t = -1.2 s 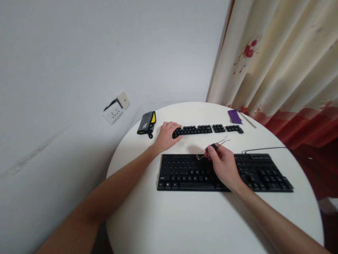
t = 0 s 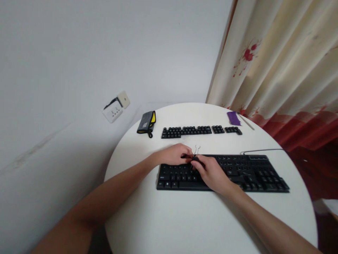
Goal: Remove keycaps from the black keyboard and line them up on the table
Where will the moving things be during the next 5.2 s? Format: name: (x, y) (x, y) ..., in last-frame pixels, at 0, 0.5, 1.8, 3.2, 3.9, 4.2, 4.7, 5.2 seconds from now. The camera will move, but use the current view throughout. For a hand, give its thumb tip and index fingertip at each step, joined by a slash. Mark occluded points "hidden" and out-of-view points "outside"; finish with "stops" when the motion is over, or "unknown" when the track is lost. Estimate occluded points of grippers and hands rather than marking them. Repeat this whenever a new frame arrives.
wire keycap puller with black handle: (195, 159) (197, 156) (210, 147) (209, 149) (209, 149) (211, 148) (210, 147) (204, 155)
black keycap: hidden (194, 170) (200, 154) (180, 137) (181, 135) (181, 135) (182, 135) hidden
left hand: (189, 161)/(189, 164) (190, 161)/(189, 163) (199, 157)/(202, 155) (186, 139)/(185, 139) (183, 138)/(184, 127) (183, 138)/(184, 127) (183, 137)/(184, 127) (185, 138)/(189, 130)
right hand: (192, 162)/(193, 169) (195, 158)/(195, 168) (207, 147)/(205, 153) (205, 148)/(201, 156) (204, 149)/(201, 157) (207, 147)/(203, 155) (206, 147)/(204, 155) (200, 156)/(202, 164)

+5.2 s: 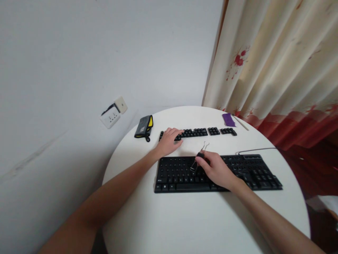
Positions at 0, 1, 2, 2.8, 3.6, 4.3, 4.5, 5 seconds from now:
wire keycap puller with black handle: (200, 157) (195, 158) (206, 148) stops
black keycap: hidden hidden (200, 158) (206, 159) (201, 146) (186, 135) (185, 138) (182, 138)
left hand: (182, 140)/(185, 133) (186, 194)/(195, 168) (197, 161)/(198, 159) (198, 163)/(200, 160) (192, 150)/(192, 146) (187, 139)/(187, 135) (187, 143)/(187, 141) (184, 141)/(183, 139)
right hand: (196, 157)/(199, 165) (194, 160)/(193, 168) (202, 149)/(199, 156) (203, 148)/(201, 156) (203, 148)/(200, 158) stops

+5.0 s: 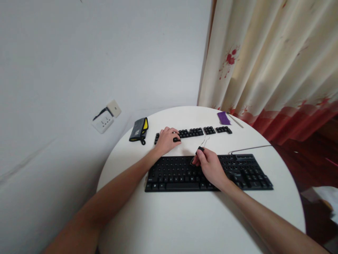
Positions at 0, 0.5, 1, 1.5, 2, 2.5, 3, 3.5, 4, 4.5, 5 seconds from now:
wire keycap puller with black handle: (200, 150) (201, 149) (200, 149) (191, 162) (190, 160) (200, 150) (204, 147) stops
black keycap: hidden hidden hidden hidden hidden (192, 163) (196, 159) (196, 159) (197, 160) (179, 136) (179, 139)
left hand: (181, 142)/(179, 141) (179, 142)/(179, 132) (179, 139)/(179, 130) (187, 165)/(185, 167) (186, 164)/(186, 166) (189, 158)/(192, 161) (197, 162)/(196, 159) (195, 161)/(197, 158) (196, 164)/(198, 163) (184, 138)/(184, 135) (183, 142)/(182, 138)
right hand: (197, 149)/(195, 160) (198, 149)/(196, 160) (198, 150)/(195, 158) (189, 164)/(188, 170) (189, 163)/(186, 167) (198, 151)/(197, 159) (201, 148)/(199, 156) (201, 148)/(199, 156) (201, 148)/(200, 157) (200, 148)/(197, 157) (199, 149)/(197, 157)

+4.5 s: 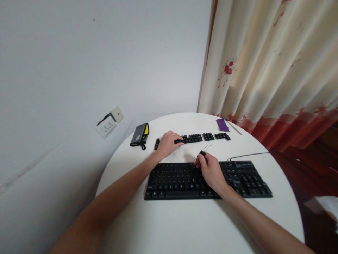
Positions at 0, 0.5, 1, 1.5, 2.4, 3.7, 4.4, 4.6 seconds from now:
wire keycap puller with black handle: (202, 154) (201, 154) (200, 154) (201, 154) (201, 154) (199, 173) (194, 161) (201, 153)
black keycap: hidden hidden hidden hidden hidden hidden (194, 179) (194, 166)
left hand: (183, 143)/(183, 140) (182, 148)/(182, 144) (181, 146)/(181, 134) (178, 147)/(179, 134) (180, 147)/(180, 134) (182, 145)/(185, 146) stops
right hand: (198, 154)/(196, 162) (198, 154)/(196, 163) (197, 155)/(195, 163) (197, 154)/(195, 163) (197, 155)/(195, 163) (192, 177)/(200, 180) (192, 163)/(193, 172) (197, 154)/(195, 161)

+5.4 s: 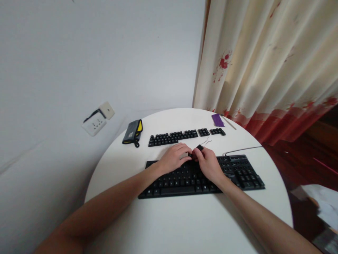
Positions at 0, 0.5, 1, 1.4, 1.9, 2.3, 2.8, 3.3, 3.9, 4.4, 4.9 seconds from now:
wire keycap puller with black handle: (199, 148) (200, 147) (201, 146) (200, 146) (202, 146) (201, 147) (204, 145) (195, 159) (195, 163) (193, 159) (206, 144)
black keycap: (191, 156) (192, 157) (191, 156) (177, 130) (179, 141) (180, 140) (179, 141) hidden hidden hidden hidden
left hand: (192, 158)/(192, 155) (192, 159)/(195, 157) (192, 158)/(194, 155) (179, 132)/(179, 130) (183, 143)/(182, 143) (182, 143)/(182, 130) (181, 143)/(181, 130) (184, 146)/(188, 147) stops
right hand: (195, 149)/(192, 156) (196, 148)/(196, 157) (196, 147)/(194, 156) (196, 147)/(193, 155) (197, 146)/(195, 154) (196, 147)/(194, 155) (199, 145)/(196, 152) (193, 164)/(190, 165) (193, 168)/(195, 175) (190, 162)/(194, 170) (201, 142)/(197, 147)

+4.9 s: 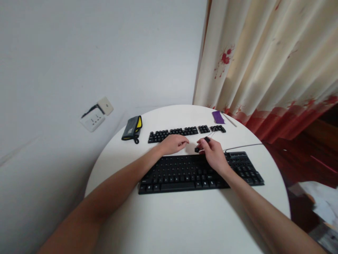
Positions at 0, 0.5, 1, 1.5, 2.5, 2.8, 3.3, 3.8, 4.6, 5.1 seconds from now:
black keycap: (197, 150) (198, 149) (196, 147) (197, 148) (182, 137) stops
left hand: (185, 143)/(189, 144) (199, 153)/(198, 148) (195, 148)/(199, 148) (196, 150)/(198, 149) (187, 141)/(186, 139) (187, 141)/(187, 135) (185, 139)/(184, 129) (184, 138)/(183, 129) (184, 139)/(184, 123) (183, 138)/(183, 123)
right hand: (201, 139)/(197, 144) (201, 139)/(199, 145) (201, 140)/(199, 148) (201, 141)/(199, 149) (201, 144)/(201, 150) (200, 144)/(200, 150) (200, 144)/(200, 150) (200, 144)/(200, 150) (202, 142)/(200, 147) (200, 142)/(198, 147)

